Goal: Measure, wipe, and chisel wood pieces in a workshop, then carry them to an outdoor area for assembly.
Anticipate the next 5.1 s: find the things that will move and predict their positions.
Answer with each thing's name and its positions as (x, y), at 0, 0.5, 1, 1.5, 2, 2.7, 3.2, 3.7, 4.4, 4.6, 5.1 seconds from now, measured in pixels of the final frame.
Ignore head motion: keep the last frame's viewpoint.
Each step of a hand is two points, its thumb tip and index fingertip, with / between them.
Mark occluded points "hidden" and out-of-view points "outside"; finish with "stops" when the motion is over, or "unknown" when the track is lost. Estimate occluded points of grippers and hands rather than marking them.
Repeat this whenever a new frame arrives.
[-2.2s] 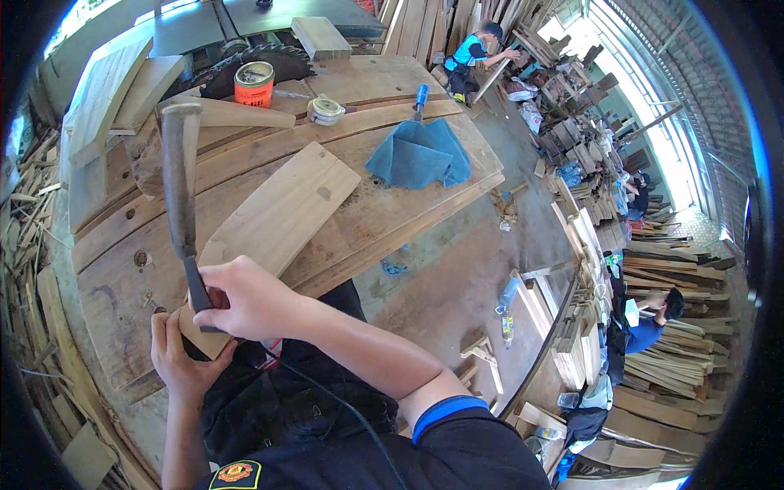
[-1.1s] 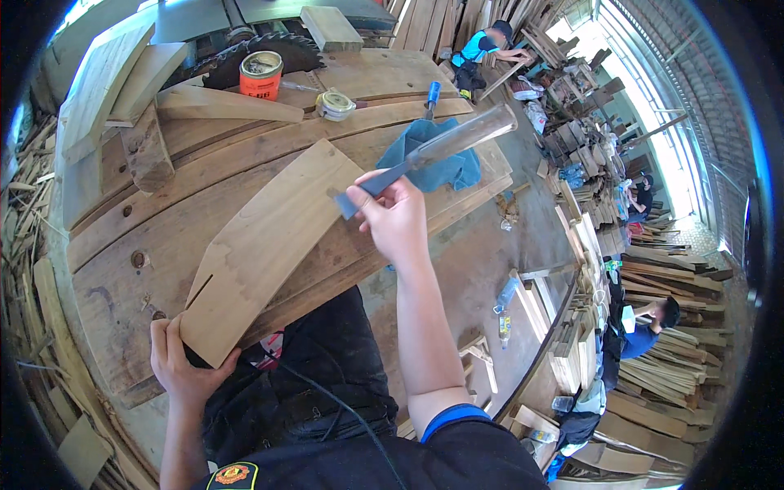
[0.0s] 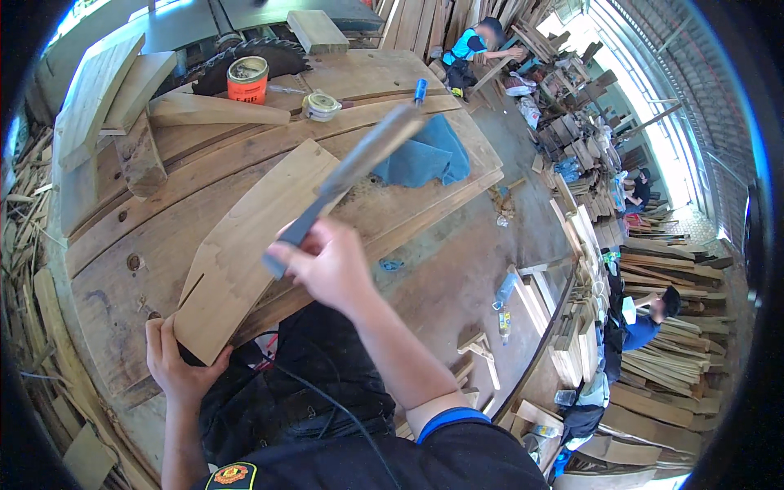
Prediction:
large wooden-handled chisel: (337, 186) (324, 200) (263, 238) (235, 186) (314, 133) stops
curved wooden plank with slot: (251, 243) (242, 261) (227, 262) (247, 256) (259, 229) (277, 208) (292, 205) (310, 201) (358, 229) (333, 245) (236, 276)
blue cloth: (429, 156) (429, 156) (429, 156) (429, 156) (412, 145) (208, 269) (210, 254) (190, 248) (217, 273) (215, 292) (339, 210)
left hand: (223, 346)/(176, 318) (226, 364)/(189, 316) (227, 359)/(186, 306) (219, 359)/(183, 312) (169, 318)/(143, 284) (161, 310)/(141, 269) (190, 322)/(151, 275) (175, 332)/(155, 294) (221, 336)/(190, 291) (199, 346)/(191, 325) (204, 350)/(184, 314)
right hand: (276, 249)/(283, 241) (260, 282)/(271, 273) (217, 325)/(220, 309) (237, 279)/(237, 267) (412, 151)/(440, 141) (176, 335)/(174, 317) (190, 301)/(184, 282) (186, 271)/(199, 256) (220, 301)/(232, 289) (241, 300)/(255, 295) (357, 209)/(356, 182)

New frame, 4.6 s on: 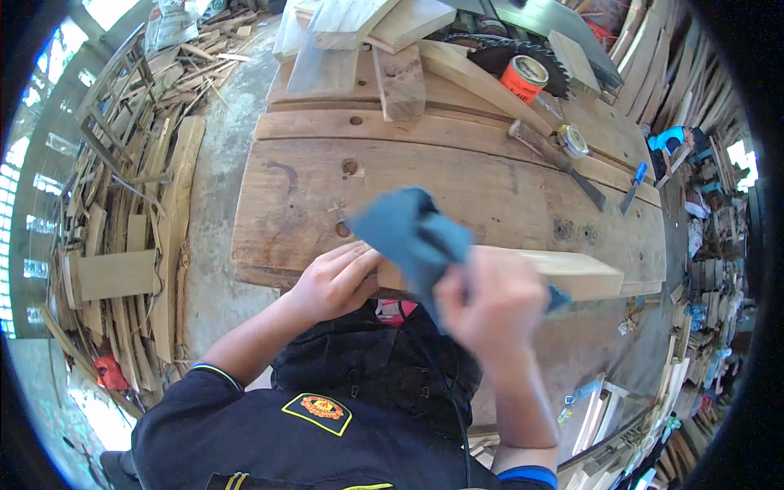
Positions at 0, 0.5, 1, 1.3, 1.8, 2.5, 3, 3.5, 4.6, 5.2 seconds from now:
curved wooden plank with slot: (551, 272) (461, 245) (430, 239) (460, 245) (407, 261) (453, 263) (434, 227) (436, 231) (439, 241) (438, 196)
blue cloth: (429, 245) (554, 242) (473, 234) (556, 233) (488, 224) (568, 244) (600, 224) (592, 224) stops
small tape measure: (572, 140) (572, 140) (572, 140) (572, 140) (572, 140) (572, 140) (572, 140) (603, 142) (615, 162) (615, 162)
left hand: (369, 277)/(382, 257) (377, 285)/(391, 245) (380, 269)/(371, 178) (385, 271)/(381, 195) (348, 258)/(367, 249) (364, 291)/(362, 288) (334, 257)/(327, 208) (330, 280)/(319, 218) (332, 267)/(324, 207) (430, 265)/(461, 163)
right hand: (458, 268)/(473, 272) (569, 251)/(582, 229) (440, 238)/(451, 202) (549, 207)/(556, 195) (430, 246)/(431, 221) (531, 252)/(528, 220) (613, 203)/(625, 188) (607, 147)/(614, 137) (594, 164)/(596, 155) (594, 79)/(612, 78)

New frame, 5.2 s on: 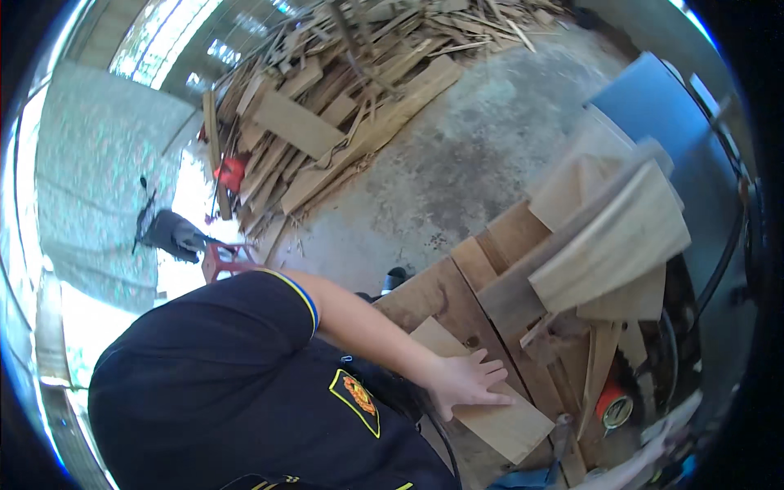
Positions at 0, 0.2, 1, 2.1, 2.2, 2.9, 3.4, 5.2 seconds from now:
curved wooden plank with slot: (488, 398) (472, 374) (261, 203) (445, 13) (452, 8) outside outside outside
short rectangular wooden block: (554, 337) (554, 337) (417, 315) (570, 14) (575, 14) outside outside hidden
reddish-brown sandpaper piece: hidden hidden (403, 345) (583, 35) (587, 35) (642, 2) (656, 7) hidden
left hand: (442, 415)/(516, 401) (433, 394)/(510, 377) (250, 226)/(251, 196) (434, 22)/(436, 9) (442, 17)/(444, 3) outside outside unknown
right hand: (682, 418)/(691, 430) (657, 469)/(664, 473) (392, 337)/(430, 351) (555, 29)/(578, 41) (560, 29)/(583, 41) outside/(643, 4) (642, 0)/(659, 10) unknown

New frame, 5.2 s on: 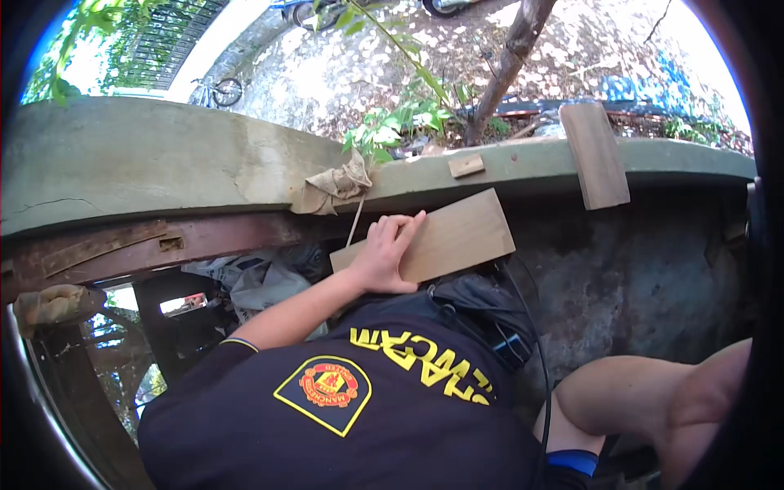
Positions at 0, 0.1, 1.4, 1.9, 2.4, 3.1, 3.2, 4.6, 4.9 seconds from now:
curved wooden plank with slot: (435, 243) (433, 239) (364, 139) hidden hidden (340, 159) (339, 156) hidden (298, 188)
reddish-brown sandpaper piece: hidden hidden (358, 109) hidden hidden (262, 135) (266, 127) (268, 137) (289, 135)
left hand: (414, 280)/(422, 210) (410, 280)/(417, 209) (367, 163)/(371, 114) (356, 168)/(386, 121) (362, 160)/(398, 124) (357, 154)/(393, 129) (358, 154)/(393, 129) (131, 70)/(131, 23) (320, 77)/(369, 96)
right hand: (637, 485)/(696, 368) outside/(679, 406) (340, 176)/(372, 148) (281, 153)/(282, 125) (269, 160)/(269, 140) (252, 151)/(256, 134) (258, 149)/(261, 134) (273, 165)/(265, 142) (286, 157)/(290, 139)

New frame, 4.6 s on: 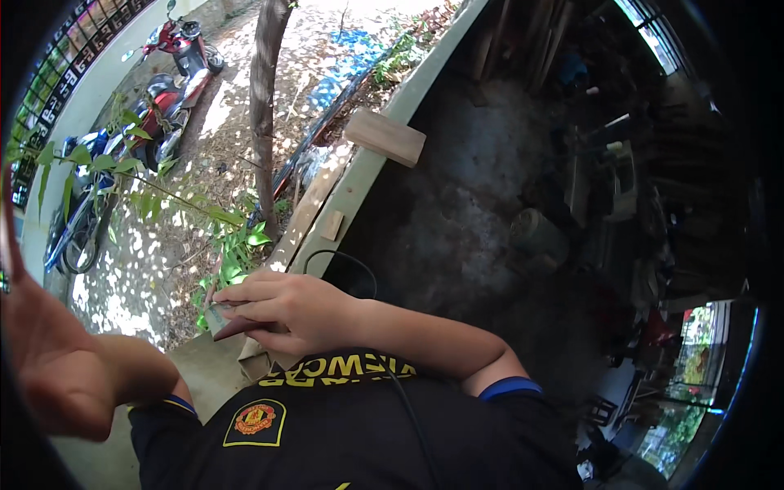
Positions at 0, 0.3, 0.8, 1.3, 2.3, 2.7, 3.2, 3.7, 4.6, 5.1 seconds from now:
curved wooden plank with slot: hidden (283, 341) (279, 323) (278, 328) (286, 345) (279, 357) (276, 365) (282, 339) (249, 320) (266, 333)
reddish-brown sandpaper piece: (230, 318) (248, 297) (281, 284) (295, 277) hidden hidden (290, 309) (294, 301) (271, 297) hidden
right hand: (259, 335)/(233, 324) (265, 316)/(252, 299) (300, 295)/(301, 297) (298, 288)/(303, 282) (290, 320)/(273, 305) (285, 299)/(271, 286) (289, 319)/(269, 305) (292, 311)/(278, 301) (273, 313)/(268, 318) (280, 330)/(268, 325)

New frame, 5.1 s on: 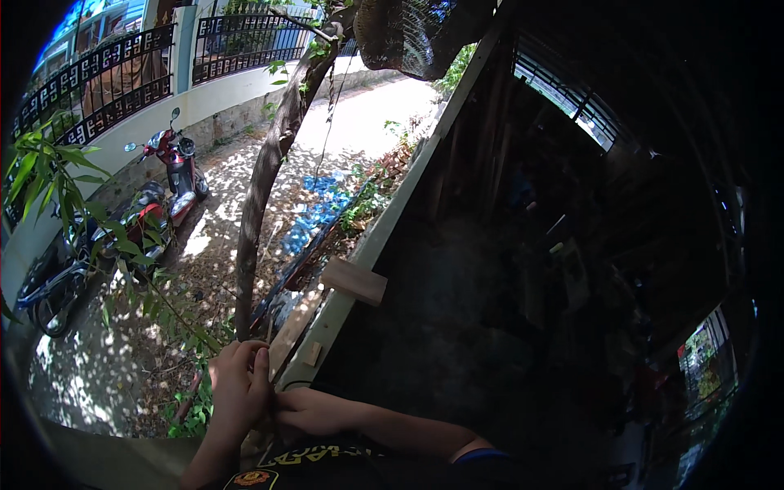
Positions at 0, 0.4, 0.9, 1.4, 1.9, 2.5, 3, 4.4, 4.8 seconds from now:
curved wooden plank with slot: (270, 414) (269, 414) hidden hidden hidden hidden hidden (271, 445) (289, 422)
left hand: (264, 353)/(265, 352) (265, 351)/(265, 350) (269, 353)/(266, 350) (273, 361)/(273, 354) (277, 383)/(281, 342) (297, 381)/(271, 328) (299, 387)/(281, 341) (298, 378)/(280, 354) (294, 375)/(274, 353)
right hand: (278, 418)/(266, 416) (278, 413)/(272, 415) (280, 414)/(272, 416) (282, 417)/(279, 417) (275, 396)/(273, 398) (275, 388)/(275, 387) (263, 401)/(255, 387) (269, 423)/(254, 404) (272, 407)/(255, 396)

